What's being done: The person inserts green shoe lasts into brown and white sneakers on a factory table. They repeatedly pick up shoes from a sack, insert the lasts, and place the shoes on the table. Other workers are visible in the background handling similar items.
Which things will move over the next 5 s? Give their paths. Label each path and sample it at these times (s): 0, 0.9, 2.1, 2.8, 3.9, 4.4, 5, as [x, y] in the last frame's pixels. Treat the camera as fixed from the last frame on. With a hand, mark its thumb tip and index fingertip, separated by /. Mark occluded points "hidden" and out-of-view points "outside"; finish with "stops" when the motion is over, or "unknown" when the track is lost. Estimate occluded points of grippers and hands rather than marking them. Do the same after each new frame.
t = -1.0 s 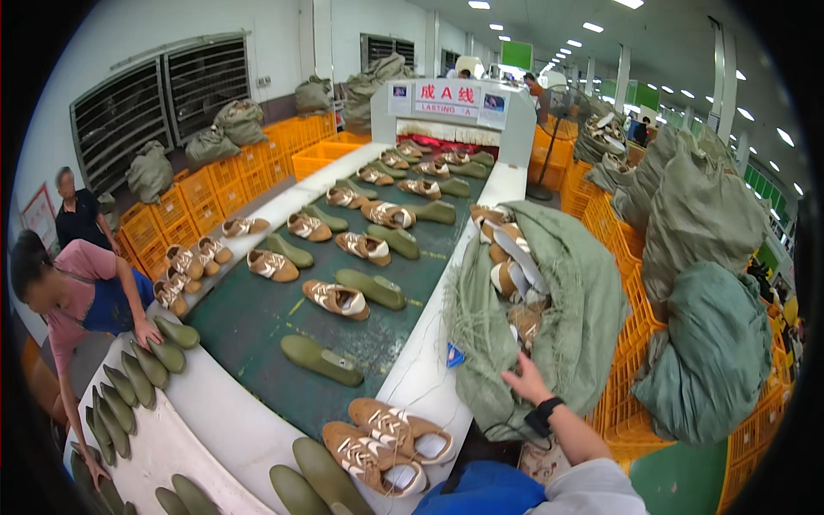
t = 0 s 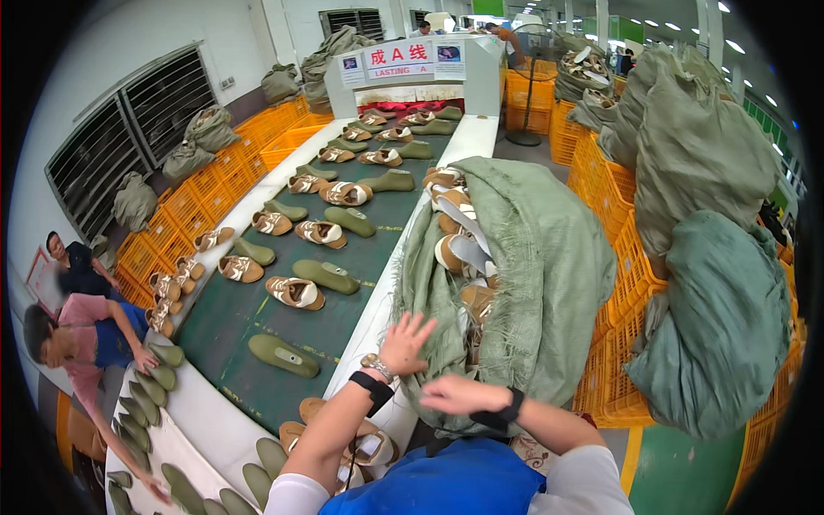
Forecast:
green woven sack of shoes: [521, 290] [507, 292] [497, 301] [471, 298] stops
brown and white sneaker: hidden hidden [441, 348] [458, 349] [267, 395] [271, 388] [293, 407]
left hand: [427, 363]/[434, 322] [482, 380]/[495, 346] [412, 381]/[408, 377] [342, 368]/[336, 367] [260, 407]/[279, 388] [293, 413]/[274, 393] [287, 424]/[275, 409]
right hand: [425, 404]/[436, 403] [504, 346]/[505, 326] [448, 369]/[452, 371] [492, 382]/[497, 372] [315, 409]/[296, 386] [318, 394]/[293, 382] [335, 417]/[320, 423]

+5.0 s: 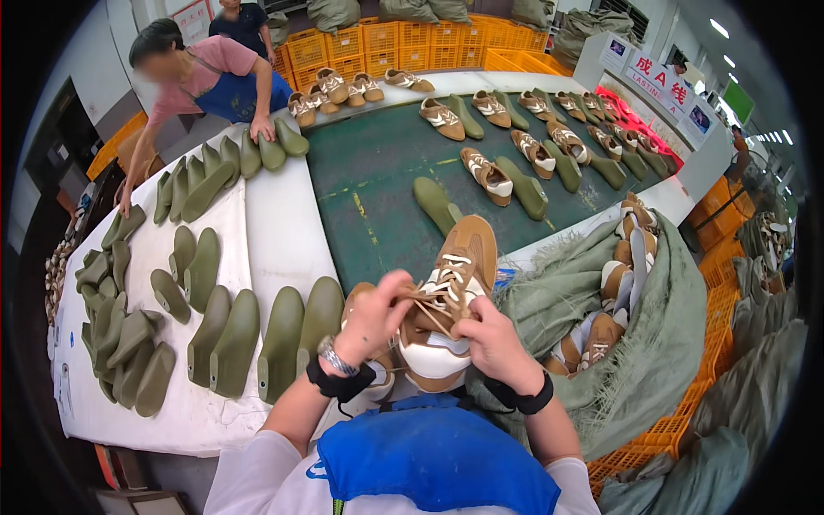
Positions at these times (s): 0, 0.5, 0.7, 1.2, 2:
brown and white sneaker: [451, 296] [439, 298] [415, 275] [423, 233] [414, 200]
left hand: [411, 301]/[414, 278] [425, 345]/[431, 342] [390, 302]/[405, 279] [319, 326]/[309, 301] [273, 373]/[255, 346]
right hand: [468, 333]/[451, 328] [491, 297]/[500, 288] [455, 324]/[462, 305] [442, 265]/[438, 247] [594, 283]/[595, 275]

